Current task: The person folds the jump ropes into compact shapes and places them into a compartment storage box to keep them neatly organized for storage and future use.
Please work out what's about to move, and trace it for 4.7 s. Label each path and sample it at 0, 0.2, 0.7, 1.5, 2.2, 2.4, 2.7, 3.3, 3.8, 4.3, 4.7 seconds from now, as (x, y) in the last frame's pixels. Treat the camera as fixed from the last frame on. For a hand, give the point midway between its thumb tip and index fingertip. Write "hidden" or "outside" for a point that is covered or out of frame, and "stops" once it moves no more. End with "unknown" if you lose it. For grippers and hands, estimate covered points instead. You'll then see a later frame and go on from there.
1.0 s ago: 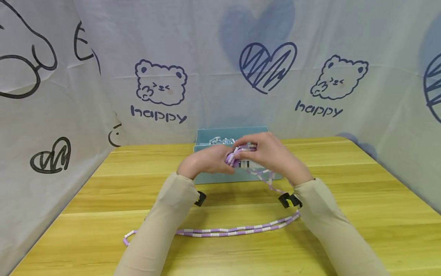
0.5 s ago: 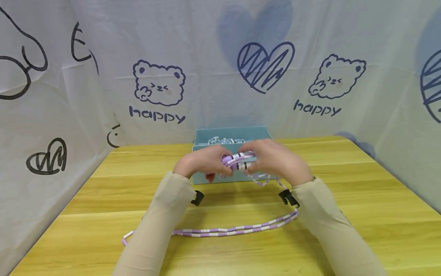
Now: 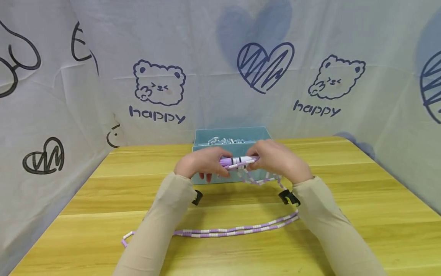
purple and white beaded jump rope: (234, 163) (233, 163) (232, 162) (233, 157) (230, 142) (228, 136) (223, 137) (228, 152) (231, 157) stops
left hand: (230, 170) (229, 170) (227, 171) (230, 167) (232, 149) (230, 144) (224, 143) (235, 155) (235, 162) (230, 166) (230, 167)
right hand: (245, 168) (245, 169) (242, 157) (247, 148) (235, 158) (233, 161) (229, 168) (235, 155) (231, 148) (240, 158) (244, 162)

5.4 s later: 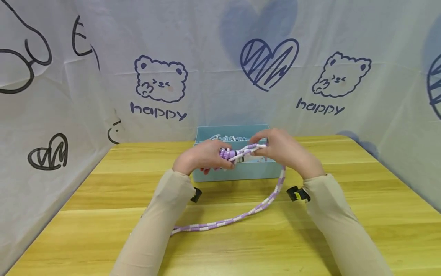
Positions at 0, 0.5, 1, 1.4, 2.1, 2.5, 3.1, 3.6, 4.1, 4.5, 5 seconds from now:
purple and white beaded jump rope: (232, 155) (235, 156) (234, 152) (231, 149) (229, 135) (225, 127) (225, 133) (225, 135) (232, 151) (233, 155) (235, 154)
left hand: (231, 164) (234, 164) (230, 161) (230, 158) (230, 139) (228, 128) (228, 134) (229, 137) (234, 155) (240, 159) (236, 163)
right hand: (248, 152) (240, 149) (251, 130) (252, 130) (239, 149) (233, 151) (238, 163) (237, 159) (238, 149) (237, 149) (248, 143)

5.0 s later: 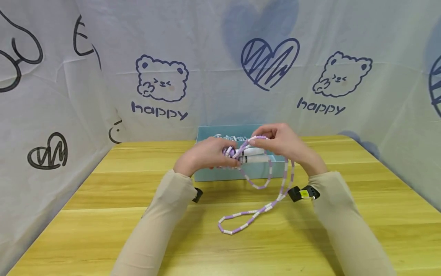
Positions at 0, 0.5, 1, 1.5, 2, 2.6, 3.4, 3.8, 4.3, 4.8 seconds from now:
purple and white beaded jump rope: (236, 153) (235, 153) (235, 143) (227, 131) (222, 127) (233, 144) (241, 155) (240, 154) (240, 156) (240, 151)
left hand: (237, 161) (238, 161) (241, 139) (232, 128) (225, 124) (235, 148) (244, 157) (241, 159) (242, 156) (243, 140)
right hand: (248, 142) (252, 137) (248, 147) (236, 154) (241, 156) (239, 155) (248, 143) (257, 142) (256, 144) (257, 150)

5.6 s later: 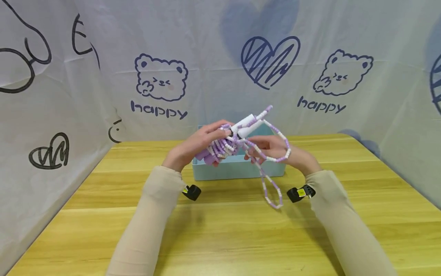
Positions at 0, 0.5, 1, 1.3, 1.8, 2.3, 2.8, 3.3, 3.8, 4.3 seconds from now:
purple and white beaded jump rope: (229, 140) (228, 139) (227, 134) (225, 128) (222, 123) (224, 123) (233, 139) (242, 151) stops
left hand: (232, 132) (230, 129) (227, 124) (224, 120) (222, 116) (229, 122) (233, 137) (244, 146) (246, 153) (244, 151)
right hand: (244, 150) (241, 159) (248, 147) (245, 140) (239, 129) (243, 148) (241, 140) (246, 133) (242, 133) (253, 131)

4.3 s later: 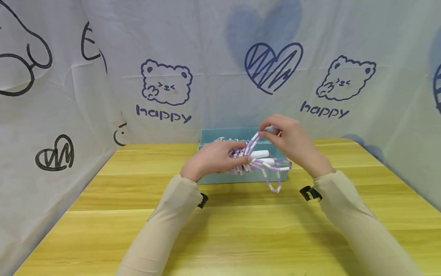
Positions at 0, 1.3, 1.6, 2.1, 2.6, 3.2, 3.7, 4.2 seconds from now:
purple and white beaded jump rope: (243, 156) (234, 132) (233, 131) (238, 134) (236, 133) (239, 136) (241, 134) (247, 138)
left hand: (247, 155) (234, 132) (234, 133) (238, 135) (236, 135) (240, 137) (240, 136) (246, 139)
right hand: (256, 135) (252, 139) (258, 129) (263, 133) (268, 129) (267, 136) (264, 134) (260, 143)

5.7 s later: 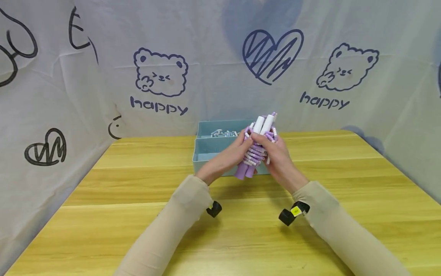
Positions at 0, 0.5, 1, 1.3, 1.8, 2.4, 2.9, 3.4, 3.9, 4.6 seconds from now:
purple and white beaded jump rope: (256, 149) (261, 145) (262, 145) (262, 145) (264, 143) (269, 140) (269, 142) (269, 144) (239, 130) (224, 146)
left hand: (251, 131) (254, 165) (256, 166) (254, 166) (254, 164) (204, 126) (202, 140) stops
right hand: (252, 131) (259, 125) (258, 125) (256, 126) (259, 125) (265, 124) (262, 125) (262, 125) (236, 135) (221, 149)

